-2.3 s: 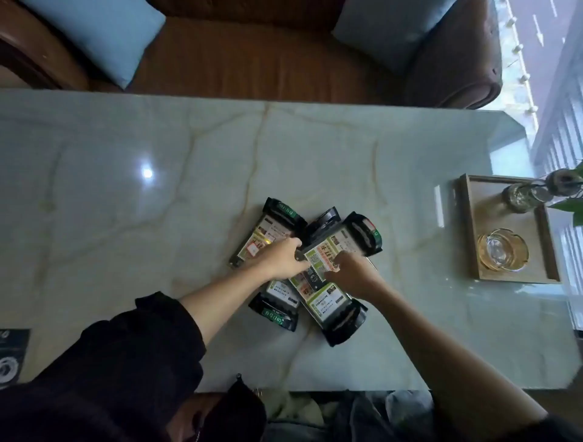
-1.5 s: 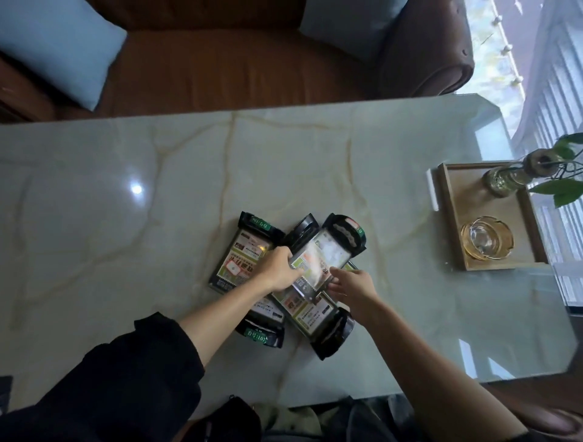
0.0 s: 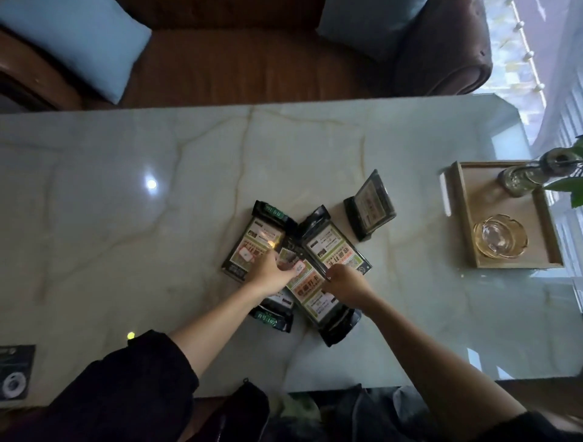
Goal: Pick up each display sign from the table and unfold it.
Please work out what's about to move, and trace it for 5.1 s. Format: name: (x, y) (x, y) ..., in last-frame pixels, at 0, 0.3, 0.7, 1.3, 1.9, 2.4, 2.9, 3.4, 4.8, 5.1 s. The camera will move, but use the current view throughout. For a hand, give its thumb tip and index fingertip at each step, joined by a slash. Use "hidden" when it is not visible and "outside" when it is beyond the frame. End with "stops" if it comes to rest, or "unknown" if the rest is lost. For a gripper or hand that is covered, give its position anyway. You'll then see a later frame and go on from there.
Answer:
acrylic display sign with black base: (318, 296) (314, 297) (328, 311) (406, 298) stops
acrylic display sign with black base: (332, 244) (332, 244) (332, 244) (332, 244) (332, 244) (336, 251) (330, 242) (318, 221) (308, 182) (308, 182)
acrylic display sign with green-labeled black base: (275, 305) (275, 305) (275, 305) (275, 305) (275, 305) (275, 305) (275, 305) (275, 305) (275, 305) (277, 286)
left hand: (297, 273)/(283, 263) (291, 282)/(280, 276) (300, 283)/(297, 275) (399, 287)/(396, 278) (367, 277)/(370, 260) (336, 268)/(355, 243) (321, 262)/(356, 233) (320, 223)/(330, 203) (275, 265)/(266, 252) (274, 280)/(267, 265)
right hand: (326, 286)/(326, 282) (324, 290)/(326, 276) (335, 296)/(334, 293) (422, 298)/(423, 289) (415, 309)/(425, 306) (339, 295)/(342, 290) (339, 279)/(339, 280) (337, 247)/(336, 242) (303, 274)/(314, 275) (296, 291)/(295, 289)

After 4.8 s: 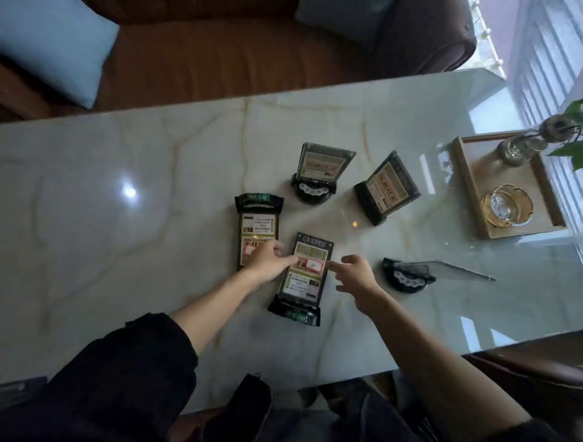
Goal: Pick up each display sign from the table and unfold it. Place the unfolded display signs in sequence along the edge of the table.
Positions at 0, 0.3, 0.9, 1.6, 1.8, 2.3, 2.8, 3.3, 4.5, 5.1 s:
acrylic display sign with black base: (426, 273) (426, 273) (426, 273) (426, 273) (426, 273) (426, 273) (426, 273) (426, 273) (426, 273) (454, 252)
acrylic display sign with green-labeled black base: (303, 277) (305, 280) (328, 238) (338, 242) stops
acrylic display sign with green-labeled black base: (258, 230) (258, 230) (258, 230) (258, 230) (262, 233) (266, 238) (253, 217) (249, 218) (242, 219) (242, 219)
left hand: (297, 260)/(283, 248) (297, 275)/(286, 261) (313, 240)/(309, 239) (289, 242)/(281, 231) (248, 240)/(237, 233) (248, 263)/(245, 268) (228, 228)/(227, 231) (209, 197)/(221, 212) (437, 288)/(433, 256) (458, 229)/(448, 225)
right hand: (326, 265)/(336, 264) (321, 284)/(319, 282) (344, 236)/(341, 233) (328, 266)/(330, 267) (290, 273)/(294, 262) (265, 269)/(267, 271) (265, 230)/(263, 231) (262, 193)/(255, 211) (477, 291)/(479, 236) (495, 232)/(488, 225)

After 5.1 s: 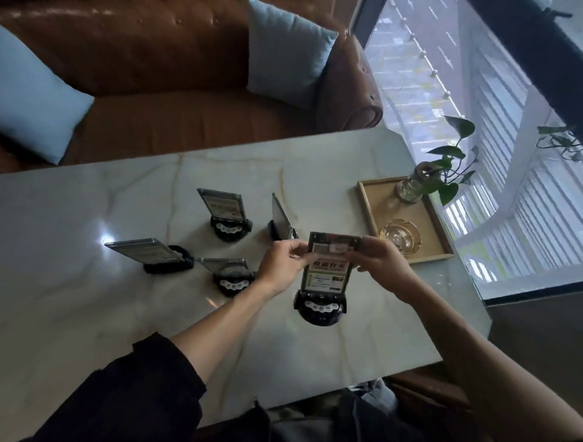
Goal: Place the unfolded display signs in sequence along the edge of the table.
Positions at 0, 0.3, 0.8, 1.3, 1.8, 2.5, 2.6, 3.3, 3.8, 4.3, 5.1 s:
acrylic display sign with black base: (281, 221) (281, 221) (281, 221) (281, 221) (281, 221) (281, 221) (281, 221) (281, 221) (282, 225) (306, 197) (338, 119)
acrylic display sign with black base: (326, 276) (346, 228) (373, 109) (390, 106) (381, 116) stops
left hand: (319, 255)/(315, 252) (337, 198)/(336, 194) (369, 87)/(367, 88) (389, 96)/(386, 97) (379, 106)/(376, 107) (370, 113)/(364, 108) (365, 115)/(359, 111) (282, 175)/(294, 159) (271, 209)/(283, 198) (298, 167)/(296, 166) (330, 109)/(328, 105)
right hand: (348, 256)/(343, 251) (371, 196)/(367, 193) (400, 78)/(400, 87) (417, 84)/(414, 87) (404, 96)/(399, 95) (404, 103)/(410, 94) (406, 98)/(413, 90) (309, 188)/(317, 153) (291, 230)/(292, 231) (327, 173)/(323, 176) (359, 102)/(358, 105)

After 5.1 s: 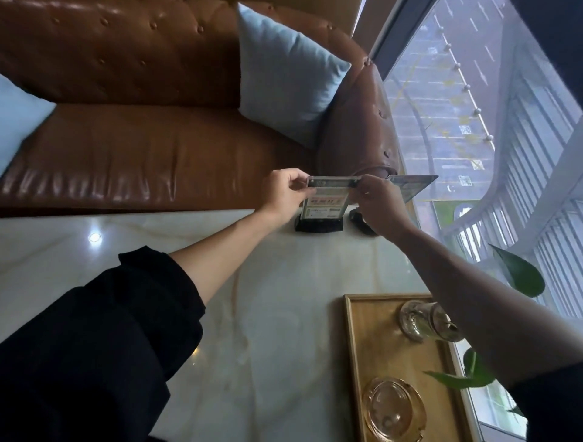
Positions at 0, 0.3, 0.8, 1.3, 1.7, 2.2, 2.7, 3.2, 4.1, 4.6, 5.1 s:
acrylic display sign with black base: (99, 376) (99, 376) (99, 376) (99, 376) (99, 376) (126, 356) (216, 241) (253, 214) (274, 206) stops
left hand: (313, 193)/(310, 188) (321, 190)/(318, 187) (307, 206)/(306, 190) (158, 251)/(163, 234) (43, 366)/(70, 319) (98, 325)/(101, 317) (191, 225)/(191, 216) (238, 201)/(236, 196) (186, 243)/(188, 221) outside/(49, 402) outside
right hand: (357, 191)/(353, 196) (361, 184)/(359, 196) (363, 198)/(364, 196) (215, 277)/(238, 234) (128, 376)/(126, 339) (153, 320)/(150, 317) (236, 217)/(232, 217) (278, 197)/(274, 196) (254, 239)/(265, 226) outside/(119, 390) outside

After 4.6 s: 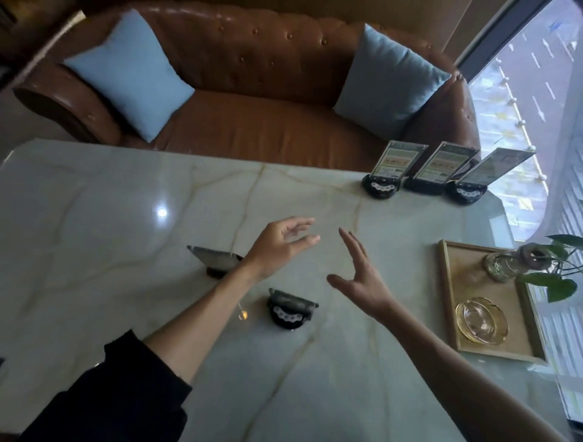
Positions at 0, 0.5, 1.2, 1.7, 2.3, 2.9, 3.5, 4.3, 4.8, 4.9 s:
acrylic display sign with green-labeled black base: (291, 307) (290, 304) (323, 247) (344, 168) (350, 164) (351, 158) stops
acrylic display sign with green-labeled black base: (217, 260) (217, 260) (217, 260) (217, 260) (217, 260) (217, 260) (217, 260) (242, 234) (284, 171) (289, 164)
left hand: (315, 244)/(313, 224) (280, 303)/(280, 293) (314, 226)/(306, 227) (337, 161)/(330, 160) (342, 160)/(338, 157) (313, 158)/(303, 143) (203, 221)/(201, 207) (226, 226)/(224, 223) (274, 163)/(270, 162) (279, 158)/(275, 157)
right hand: (328, 282)/(338, 232) (309, 316)/(306, 308) (345, 228)/(341, 228) (366, 155)/(363, 160) (373, 160)/(368, 163) (340, 171)/(350, 156) (241, 260)/(253, 215) (255, 220)/(251, 221) (299, 157)/(302, 163) (305, 152)/(308, 159)

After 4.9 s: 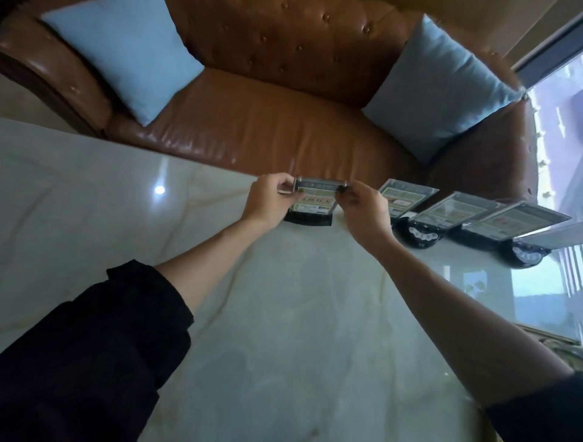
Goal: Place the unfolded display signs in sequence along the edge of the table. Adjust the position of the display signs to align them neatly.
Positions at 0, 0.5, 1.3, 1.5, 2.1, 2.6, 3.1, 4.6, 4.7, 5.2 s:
acrylic display sign with black base: (506, 225) (506, 225) (506, 225) (506, 225) (506, 225) (506, 227) (520, 228) (517, 248) (516, 239) (522, 226)
acrylic display sign with green-labeled black base: (314, 201) (322, 196) (326, 193) stops
left hand: (304, 196)/(298, 194) (312, 191)/(309, 189) (407, 184)/(390, 142) (482, 213)/(465, 168) (582, 225)/(582, 193) (551, 219)/(554, 216) (568, 220)/(571, 217) outside/(563, 234) (561, 230)/(559, 230) (548, 212)/(562, 211)
right hand: (339, 195)/(342, 202) (351, 193)/(348, 200) (442, 223)/(441, 203) (533, 236)/(546, 198) outside outside outside outside stops

